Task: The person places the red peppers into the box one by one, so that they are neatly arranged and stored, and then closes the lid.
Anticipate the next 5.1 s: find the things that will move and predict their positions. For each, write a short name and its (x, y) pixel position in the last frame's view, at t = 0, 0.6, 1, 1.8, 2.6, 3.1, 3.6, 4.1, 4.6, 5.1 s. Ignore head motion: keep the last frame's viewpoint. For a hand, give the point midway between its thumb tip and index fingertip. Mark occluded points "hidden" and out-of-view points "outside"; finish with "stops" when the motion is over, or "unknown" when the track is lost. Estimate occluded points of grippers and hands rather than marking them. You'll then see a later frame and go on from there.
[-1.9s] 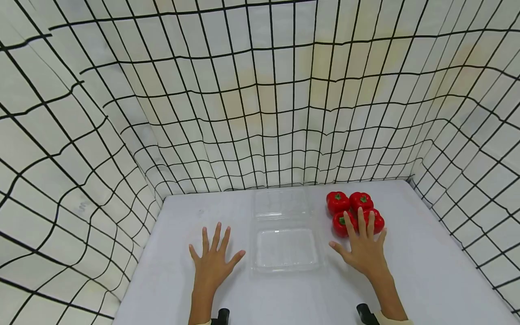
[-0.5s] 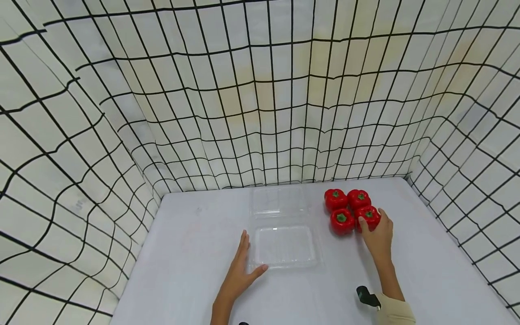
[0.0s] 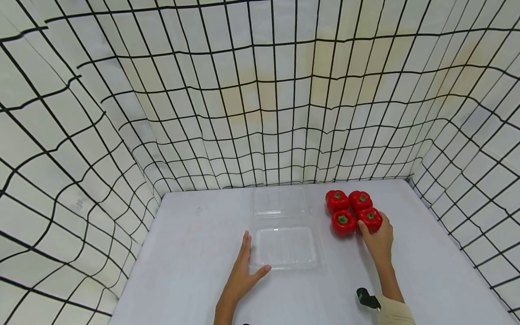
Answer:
red bell pepper: (370, 219) (372, 220) (373, 221) (383, 216) (327, 208) (305, 215) (289, 223) (278, 228) (271, 228) (267, 230)
right hand: (360, 217) (361, 217) (363, 218) (372, 213) (320, 209) (296, 215) (278, 221) (267, 226) (261, 227) (256, 229)

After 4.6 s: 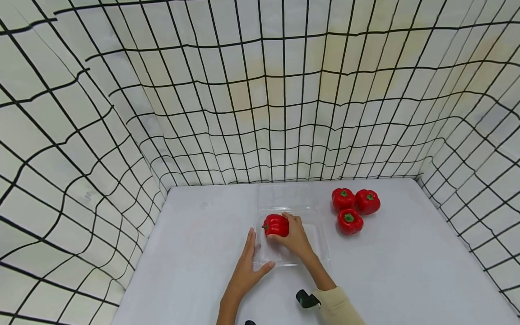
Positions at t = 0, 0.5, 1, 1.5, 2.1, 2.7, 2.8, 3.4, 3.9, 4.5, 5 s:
right hand: (266, 224) (262, 226) (267, 225) (267, 226) (268, 226) (268, 226) (268, 227) (268, 227) (270, 227) (278, 225) (308, 204)

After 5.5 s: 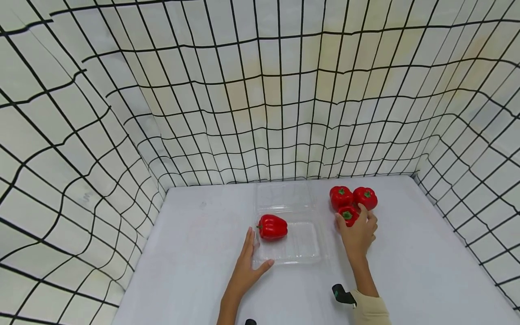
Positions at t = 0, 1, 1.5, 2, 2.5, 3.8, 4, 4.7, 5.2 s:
red bell pepper: (348, 217) (349, 219) (353, 219) (351, 217) (340, 213) (308, 216) (307, 218) (303, 222) (302, 224)
right hand: (338, 209) (338, 219) (341, 219) (339, 215) (328, 211) (298, 215) (295, 217) (291, 221) (289, 222)

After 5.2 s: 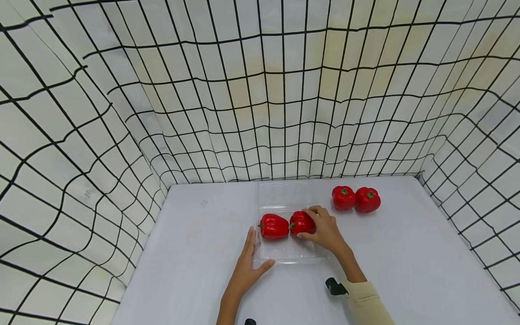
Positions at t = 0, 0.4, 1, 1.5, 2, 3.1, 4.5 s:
right hand: (291, 222) (291, 222) (295, 223) (295, 223) (295, 223) (322, 207) (365, 199)

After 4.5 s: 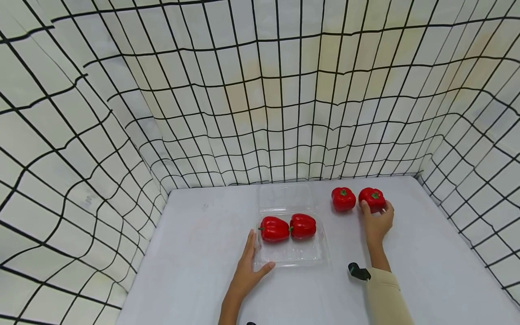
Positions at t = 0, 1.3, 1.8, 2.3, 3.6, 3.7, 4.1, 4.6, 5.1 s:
red bell pepper: (372, 200) (383, 203) (367, 196) (324, 205) (288, 235) (287, 238) (281, 244) stops
right hand: (364, 200) (375, 199) (357, 194) (319, 204) (279, 235) (278, 237) (270, 242) stops

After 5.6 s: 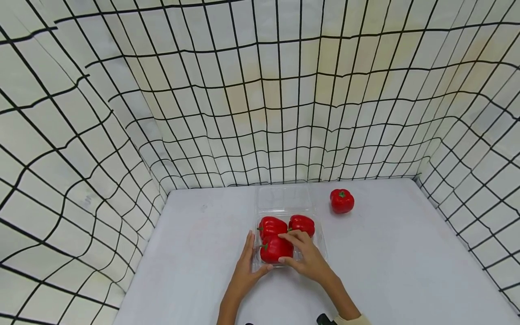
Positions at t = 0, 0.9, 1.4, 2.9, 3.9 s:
right hand: (269, 247) (267, 248) (268, 247) (267, 247) (288, 230)

